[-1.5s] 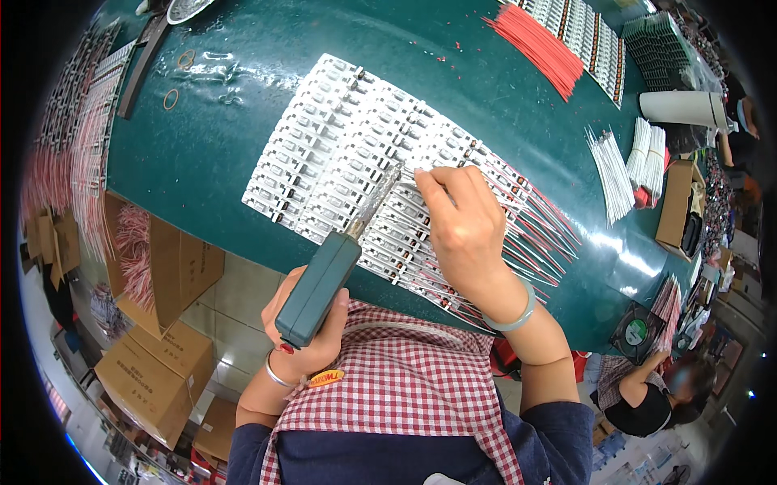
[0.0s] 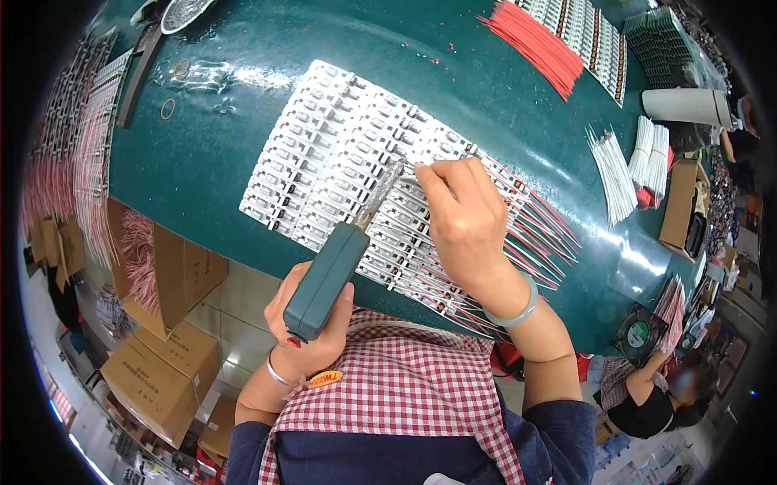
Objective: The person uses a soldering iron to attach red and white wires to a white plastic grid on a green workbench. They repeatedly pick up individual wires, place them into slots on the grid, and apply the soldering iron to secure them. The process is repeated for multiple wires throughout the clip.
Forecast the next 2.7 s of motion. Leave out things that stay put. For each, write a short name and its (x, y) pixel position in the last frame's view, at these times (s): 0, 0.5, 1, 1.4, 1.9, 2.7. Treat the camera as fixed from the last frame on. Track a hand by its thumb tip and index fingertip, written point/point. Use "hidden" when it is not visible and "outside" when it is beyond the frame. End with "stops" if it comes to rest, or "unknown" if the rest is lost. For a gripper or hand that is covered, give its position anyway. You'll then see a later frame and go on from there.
dark green soldering gun: (339, 266) (323, 275) (322, 266) (339, 256) (322, 266) (331, 252)
thin white wires: (413, 167) (410, 169) (418, 158) (417, 158) (414, 158) (421, 148)
right hand: (430, 194)/(426, 168) (434, 191)/(422, 170) (440, 182)/(429, 162) (435, 183)/(429, 161) (431, 184)/(427, 163) (445, 173)/(433, 152)

